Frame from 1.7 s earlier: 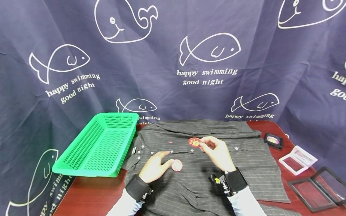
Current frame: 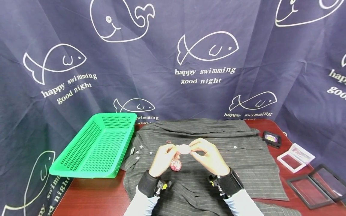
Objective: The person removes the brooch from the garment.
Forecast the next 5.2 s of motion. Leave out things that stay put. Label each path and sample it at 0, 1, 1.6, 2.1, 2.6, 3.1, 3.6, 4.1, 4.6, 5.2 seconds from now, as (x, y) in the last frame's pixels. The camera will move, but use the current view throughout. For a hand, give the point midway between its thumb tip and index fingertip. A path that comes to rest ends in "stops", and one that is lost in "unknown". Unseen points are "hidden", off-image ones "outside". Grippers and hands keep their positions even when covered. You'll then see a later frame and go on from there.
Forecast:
right hand: (192, 153) (192, 143) (190, 150) (189, 151) (190, 150) (190, 150) (190, 150) (190, 150) (189, 149) (196, 144)

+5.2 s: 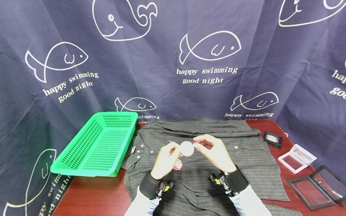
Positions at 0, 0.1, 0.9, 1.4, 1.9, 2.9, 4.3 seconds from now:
round red and gold brooch: (187, 148) (186, 148) (186, 148) (189, 150) (191, 151) (199, 151) (246, 150)
left hand: (185, 151) (185, 151) (185, 151) (188, 152) (188, 153) (182, 155) (168, 172)
right hand: (198, 144) (199, 144) (198, 153) (198, 152) (200, 154) (209, 154) (255, 154)

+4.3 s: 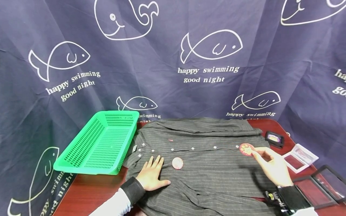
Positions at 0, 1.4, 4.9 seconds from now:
round red and gold brooch: (247, 149) (288, 154) hidden
right hand: (256, 153) (303, 157) unknown

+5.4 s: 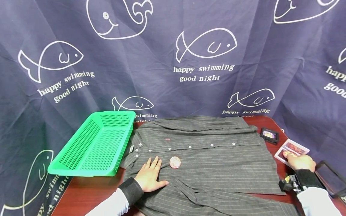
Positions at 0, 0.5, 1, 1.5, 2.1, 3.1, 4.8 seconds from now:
white hinged display case: (291, 154) (291, 154) (291, 154) (291, 154) (291, 154) (289, 153) (283, 152)
right hand: (300, 158) (299, 159) (300, 158) (299, 158) (298, 154) (298, 142) (287, 155)

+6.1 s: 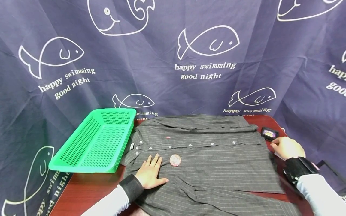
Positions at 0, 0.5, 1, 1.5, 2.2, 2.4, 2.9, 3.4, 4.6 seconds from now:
right hand: (276, 146) (243, 134) (211, 138) (188, 149) (183, 159) stops

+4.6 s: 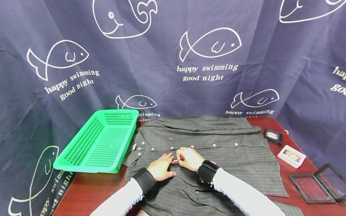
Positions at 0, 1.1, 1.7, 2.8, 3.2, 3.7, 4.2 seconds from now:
round pink patterned brooch: (176, 161) (176, 165) stops
right hand: (184, 162) (186, 167) (186, 169) (184, 171) stops

